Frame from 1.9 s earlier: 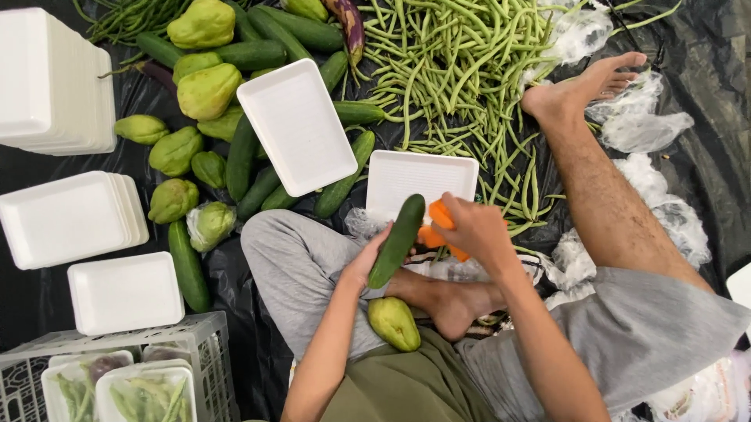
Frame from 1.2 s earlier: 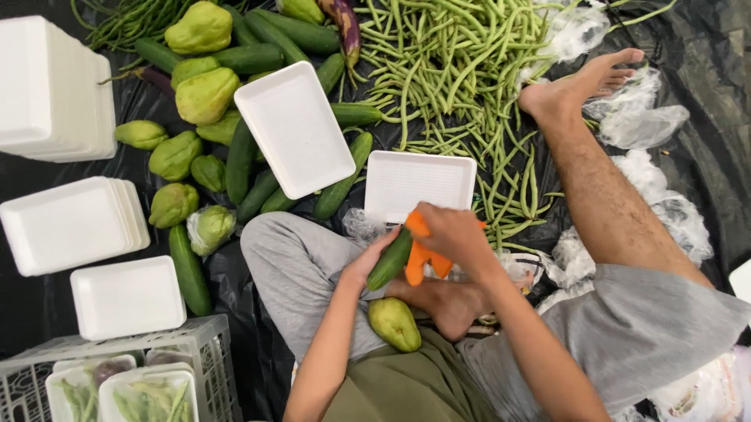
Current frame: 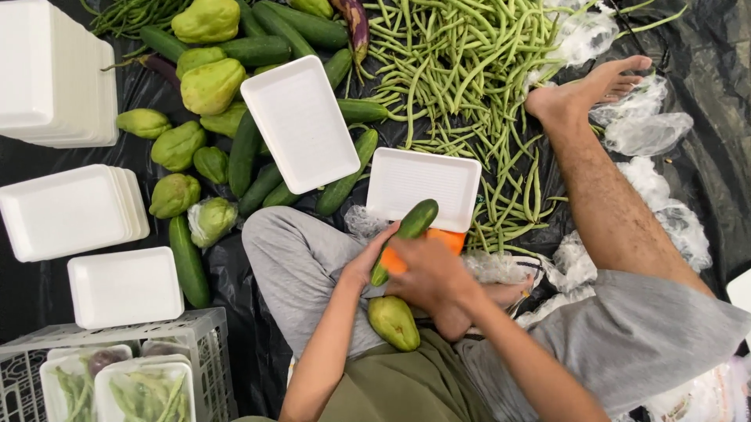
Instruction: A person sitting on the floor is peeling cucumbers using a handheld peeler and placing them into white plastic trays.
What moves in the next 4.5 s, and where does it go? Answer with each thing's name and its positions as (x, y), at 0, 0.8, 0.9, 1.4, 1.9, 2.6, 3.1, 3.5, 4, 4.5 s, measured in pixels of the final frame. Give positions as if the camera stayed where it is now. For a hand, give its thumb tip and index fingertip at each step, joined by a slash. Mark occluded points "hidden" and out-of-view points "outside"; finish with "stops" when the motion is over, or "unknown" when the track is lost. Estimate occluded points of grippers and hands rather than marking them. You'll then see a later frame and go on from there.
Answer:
orange cloth: (422, 250) (420, 247) (410, 269) (428, 245) (397, 264) (403, 270) (433, 235) (402, 267) (431, 238) (417, 247)
left hand: (400, 223)/(402, 223) (392, 223)/(404, 227) (392, 221)/(406, 228) (398, 231)/(407, 226) (394, 214)/(412, 215) (393, 217)/(406, 207) (398, 230)/(408, 225) (382, 213)/(412, 229) (396, 223)/(406, 233) (389, 222)/(403, 231)
right hand: (390, 269)/(395, 243) (406, 262)/(408, 235) (384, 288)/(388, 263) (413, 232)/(431, 217) (386, 276)/(383, 253) (383, 283)/(381, 257) (418, 232)/(437, 211) (379, 287)/(375, 263) (413, 238)/(432, 222) (405, 254)/(410, 227)

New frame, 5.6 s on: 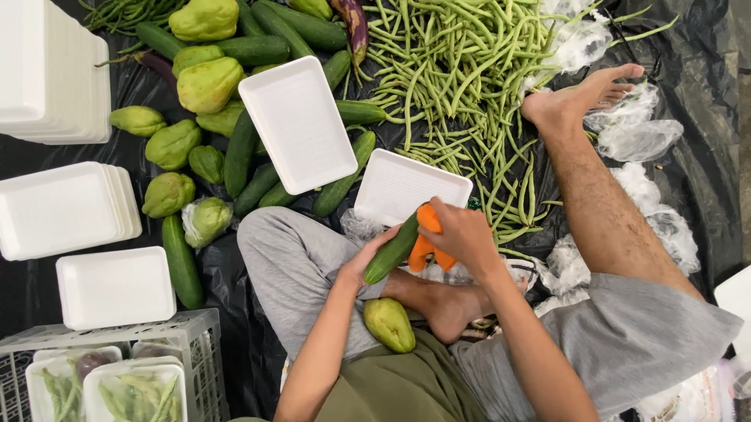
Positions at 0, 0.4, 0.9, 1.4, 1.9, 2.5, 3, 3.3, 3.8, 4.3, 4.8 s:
orange cloth: (429, 238) (397, 266) (439, 232) (398, 271) (435, 235) (423, 245) (414, 252) (404, 262) (419, 247) (415, 251) (398, 268)
left hand: (397, 226)/(405, 226) (389, 211)/(413, 220) (393, 227)/(406, 218) (388, 217)/(408, 214) (395, 231)/(405, 233) (394, 219)/(409, 236) (389, 216)/(406, 231) (392, 206)/(416, 225) (387, 222)/(403, 234) (396, 236)/(404, 230) (382, 223)/(381, 222)
right hand: (417, 229)/(435, 215) (382, 283)/(385, 260) (426, 225)/(442, 204) (382, 285)/(381, 259) (419, 237)/(434, 216) (410, 249)/(415, 224) (402, 265)/(403, 238) (387, 276)/(390, 250) (411, 257)/(415, 231) (401, 260)/(408, 232) (385, 291)/(384, 255)

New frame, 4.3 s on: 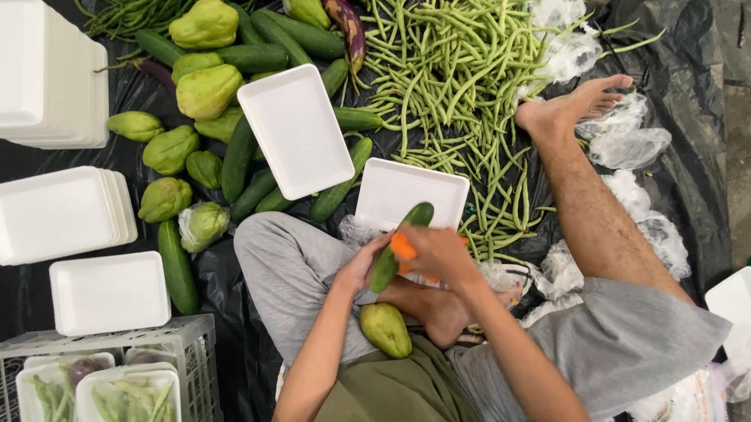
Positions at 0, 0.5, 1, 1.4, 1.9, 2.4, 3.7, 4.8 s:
orange cloth: (411, 252) (395, 269) (407, 247) (392, 270) (411, 251) (405, 256) (405, 272) (412, 252)
left hand: (392, 237)/(399, 232) (378, 225)/(376, 224) (386, 222)/(397, 233) (383, 217)/(394, 226) (391, 225)/(398, 234) (387, 230)/(391, 225) (387, 221)/(405, 234) (389, 220)/(398, 223)
right hand: (398, 261)/(405, 233) (381, 292)/(380, 256) (408, 251)/(409, 223) (378, 284)/(379, 259) (402, 248)/(414, 233) (396, 263)/(401, 245) (378, 292)/(393, 269) (396, 251)/(413, 225)

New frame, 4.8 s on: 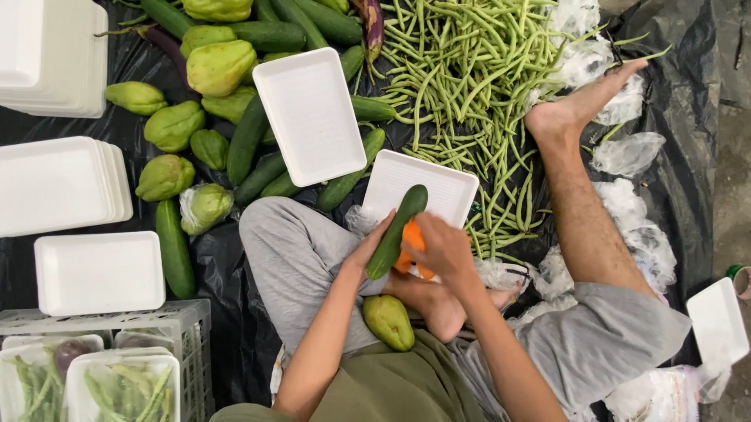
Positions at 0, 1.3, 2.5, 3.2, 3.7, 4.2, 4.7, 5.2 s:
dark green cucumber: (395, 232) (390, 238) (387, 236) (389, 238) (391, 235) (388, 237) (390, 238) (380, 263)
orange cloth: (414, 247) (408, 241) (391, 266) (394, 250) (406, 280) (383, 269) (434, 262) (392, 244)
left hand: (390, 214)/(397, 216) (390, 220)/(394, 218) (373, 199)/(403, 221) (385, 219)/(388, 216) (388, 211)/(405, 229) (378, 215)/(408, 220) (385, 214)/(406, 225) (386, 241)/(400, 237)
right hand: (398, 245)/(416, 220) (404, 239)/(408, 214) (376, 283)/(368, 261) (387, 246)/(389, 220) (402, 294)/(409, 270) (354, 298)/(345, 275) (468, 259)/(461, 238) (375, 274)/(374, 249)

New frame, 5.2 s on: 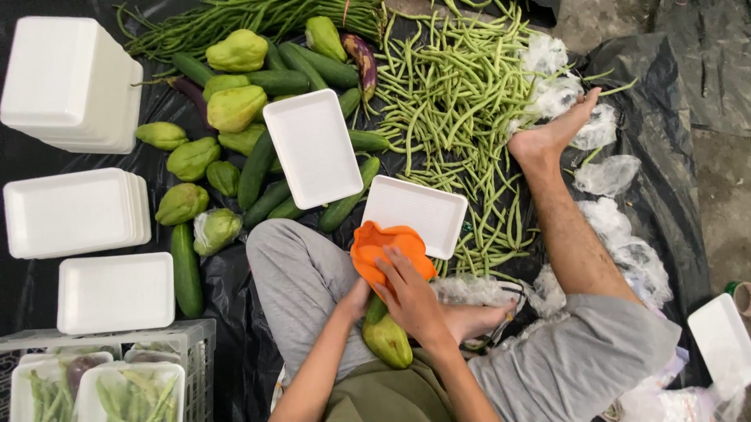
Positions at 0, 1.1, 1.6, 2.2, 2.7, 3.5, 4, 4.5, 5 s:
dark green cucumber: (381, 281) (397, 306) (393, 288) (398, 298) (403, 290) (389, 292) (384, 291) (412, 277) (409, 278)
orange cloth: (391, 254) (399, 277) (398, 258) (401, 268) (396, 257) (384, 264) (385, 264) (395, 257) (398, 249)
left hand: (386, 260)/(399, 257) (415, 307)/(410, 277) (388, 255)/(397, 252) (394, 268)/(405, 256) (386, 246)/(405, 250) (372, 267)/(391, 260) (372, 261)/(388, 256) (379, 247)/(397, 247) (383, 249)/(403, 248)
right hand: (376, 283)/(375, 259) (393, 329)/(420, 269) (381, 321)/(396, 293) (397, 319)/(400, 327) (396, 319)/(403, 312) (387, 321)/(385, 308) (379, 327)/(379, 327) (413, 307)/(426, 270) (407, 299)/(417, 268)

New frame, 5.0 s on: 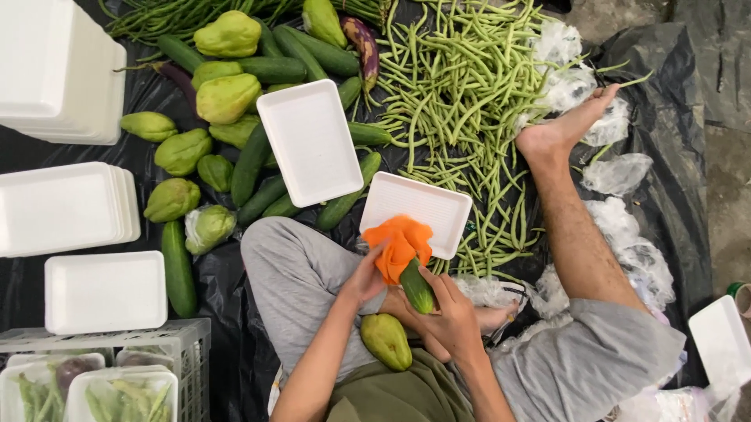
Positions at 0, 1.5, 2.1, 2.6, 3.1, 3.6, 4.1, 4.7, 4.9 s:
dark green cucumber: (410, 275) (443, 279) (432, 286) (400, 288) (405, 327) (418, 320) (427, 324) (437, 306) (420, 296)
orange cloth: (398, 244) (405, 280) (414, 267) (396, 262) (395, 272) (381, 287) (370, 309) (407, 283) (404, 269)
left hand: (383, 243)/(403, 243) (400, 257)/(403, 283) (399, 264)/(410, 254) (403, 262)/(398, 251) (381, 252)/(393, 261) (393, 280)/(389, 281) (392, 291)/(371, 304) (385, 281)/(408, 274) (414, 282)/(399, 252)
right hand: (409, 299)/(420, 268) (433, 269)/(435, 266) (428, 296)/(441, 261) (393, 322)/(408, 275) (406, 354)/(397, 313) (427, 342)/(434, 314) (448, 332)/(459, 310) (445, 303)/(445, 273) (415, 306)/(431, 272)

